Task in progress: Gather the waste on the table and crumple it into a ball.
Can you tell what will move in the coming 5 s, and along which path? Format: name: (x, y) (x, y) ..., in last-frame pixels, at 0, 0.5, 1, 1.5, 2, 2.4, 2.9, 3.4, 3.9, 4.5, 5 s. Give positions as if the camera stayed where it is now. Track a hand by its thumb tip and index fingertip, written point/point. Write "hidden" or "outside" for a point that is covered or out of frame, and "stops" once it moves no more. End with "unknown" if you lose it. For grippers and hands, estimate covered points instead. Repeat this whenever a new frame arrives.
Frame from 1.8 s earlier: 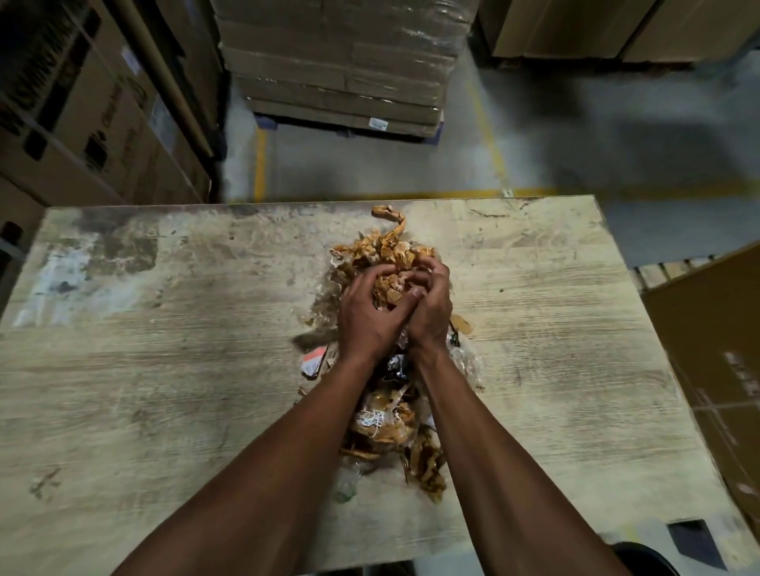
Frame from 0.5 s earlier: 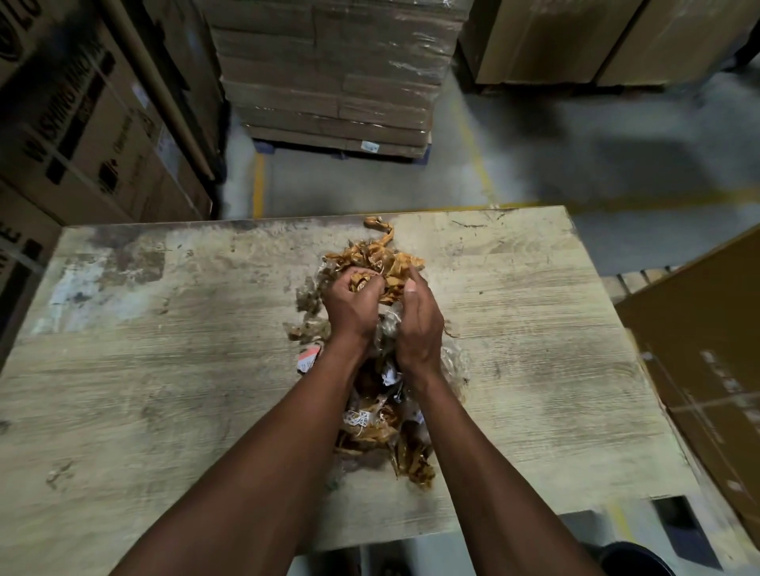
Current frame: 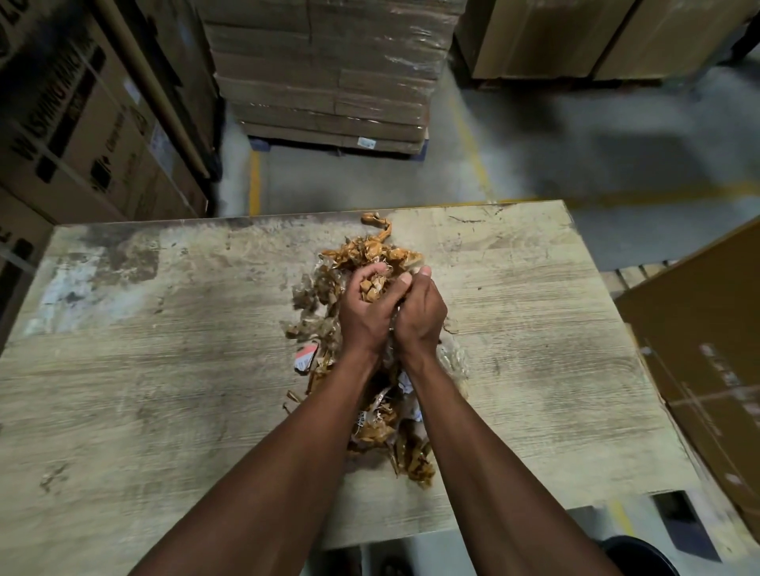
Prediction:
wad of brown tape and clear plastic: (382, 292) (382, 296) (368, 292) (382, 300) (390, 296) (406, 284) (402, 281) (404, 286) (407, 287) (409, 275) (433, 277)
left hand: (407, 276)/(391, 273) (381, 271)/(375, 270) (350, 253)/(344, 257) (358, 268)/(339, 270) (388, 280)/(390, 274) (417, 262)/(410, 260) (405, 281)/(403, 262) (405, 274)/(402, 260) (396, 246)/(410, 257) (407, 261)/(403, 257) (436, 263)/(446, 263)
right hand: (428, 268)/(398, 287) (435, 278)/(400, 285) (365, 331)/(403, 280) (397, 317)/(401, 280) (412, 267)/(392, 266) (406, 276)/(401, 260) (401, 281)/(398, 254) (449, 263)/(410, 258) (404, 268)/(420, 259) (425, 254)/(426, 255) (453, 243)/(433, 263)

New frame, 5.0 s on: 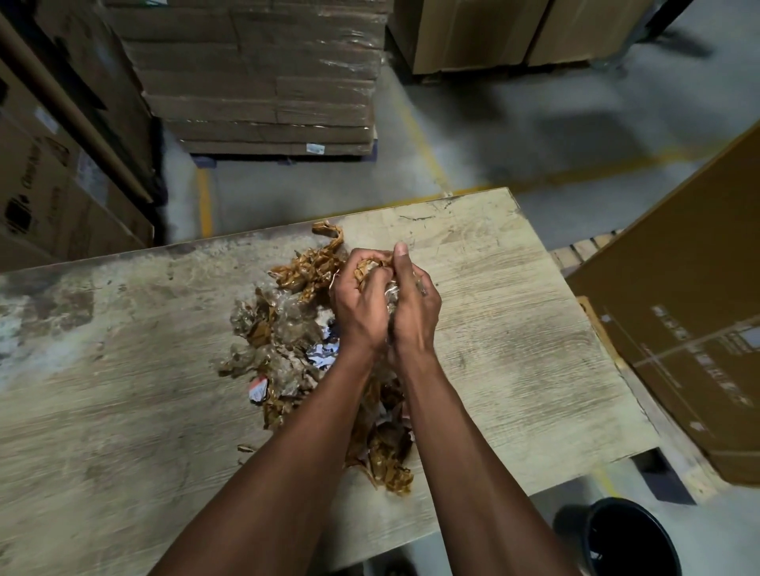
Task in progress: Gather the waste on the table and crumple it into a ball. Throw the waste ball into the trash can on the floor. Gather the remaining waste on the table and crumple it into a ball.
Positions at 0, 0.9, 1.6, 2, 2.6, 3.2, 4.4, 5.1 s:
wad of brown tape and clear plastic: (382, 283) (661, 362) outside outside (656, 552) (621, 566) hidden hidden
left hand: (382, 268)/(392, 267) (669, 342)/(666, 355) outside outside (668, 546)/(658, 538) (648, 549)/(656, 543) (741, 418)/(752, 402) (422, 324)/(431, 301)
right hand: (396, 247)/(382, 268) (655, 350)/(650, 346) outside outside (684, 571)/(662, 551) (648, 575)/(658, 561) outside (489, 320)/(472, 308)

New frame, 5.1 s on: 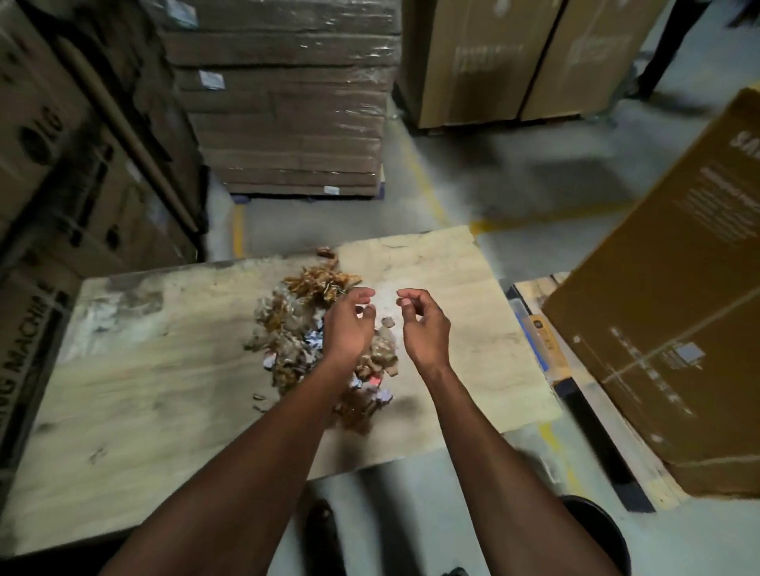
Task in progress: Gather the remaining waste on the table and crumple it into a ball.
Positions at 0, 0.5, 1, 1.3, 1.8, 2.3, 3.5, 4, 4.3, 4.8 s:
wad of brown tape and plastic scraps: (304, 299) (304, 299) (331, 283) (337, 287) (334, 301) (314, 308) (318, 318) (331, 310) (336, 314) (336, 319)
left hand: (368, 306)/(374, 293) (309, 286)/(313, 274) (315, 265)/(314, 252) (334, 262)/(332, 251) (318, 267)/(323, 263) (287, 287)/(279, 280) (297, 289)/(280, 277) (329, 286)/(321, 284) (341, 307)/(320, 284) (330, 307)/(318, 294)
right hand: (407, 304)/(397, 297) (338, 279)/(332, 275) (332, 272)/(333, 263) (338, 265)/(340, 258) (334, 270)/(333, 279) (317, 290)/(316, 269) (319, 307)/(308, 288) (335, 283)/(339, 267) (346, 276)/(353, 266) (336, 295)/(343, 278)

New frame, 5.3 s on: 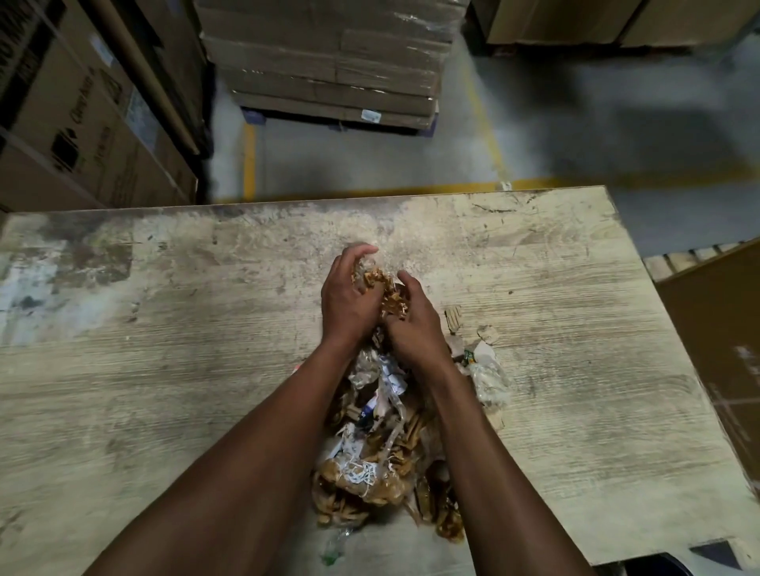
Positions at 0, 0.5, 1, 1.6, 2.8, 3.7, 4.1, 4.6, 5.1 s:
wad of brown tape and plastic scraps: (382, 292) (390, 288) (401, 293) (427, 278) (392, 280) (403, 304) (422, 305) (492, 282) (470, 304)
left hand: (374, 288)/(378, 255) (381, 268)/(396, 271) (364, 264)/(380, 245) (378, 277)/(371, 257) (393, 255)/(383, 251) (400, 288)/(396, 289) (415, 277)/(418, 286) (478, 234)/(496, 250) (427, 248)/(473, 243)
right hand: (383, 320)/(393, 271) (384, 260)/(392, 248) (374, 275)/(383, 284) (432, 243)/(446, 250) (412, 295)/(419, 277) (411, 262)/(395, 289) (425, 271)/(417, 285) (484, 227)/(481, 250) (473, 273)/(483, 281)

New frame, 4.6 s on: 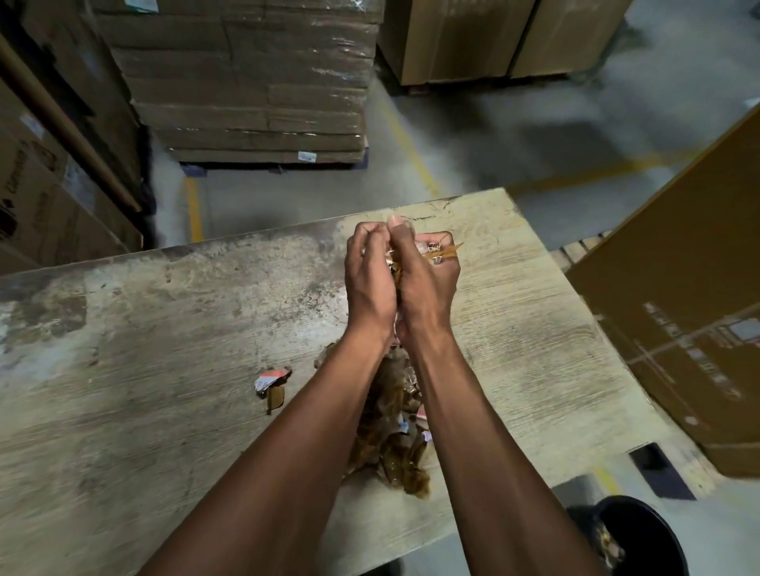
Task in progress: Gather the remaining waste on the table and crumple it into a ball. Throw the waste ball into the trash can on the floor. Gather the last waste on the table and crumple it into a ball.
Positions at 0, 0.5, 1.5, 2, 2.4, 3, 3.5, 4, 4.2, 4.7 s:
wad of brown tape and plastic scraps: (401, 261) (392, 285) (385, 298) (524, 304) (748, 398) outside outside (648, 558) (626, 548) (626, 548)
left hand: (384, 227)/(401, 238) (348, 244)/(387, 238) (367, 270)/(380, 260) (517, 284)/(531, 277) (729, 379)/(729, 371) outside (715, 566)/(708, 558) (637, 527)/(631, 513) (644, 530)/(639, 526) (698, 514)/(703, 516)
right hand: (388, 221)/(395, 242) (393, 262)/(406, 269) (385, 279)/(398, 269) (526, 298)/(521, 294) (737, 380)/(732, 380) outside (716, 570)/(712, 568) (662, 557)/(649, 550) (675, 563)/(659, 554) (731, 539)/(731, 527)

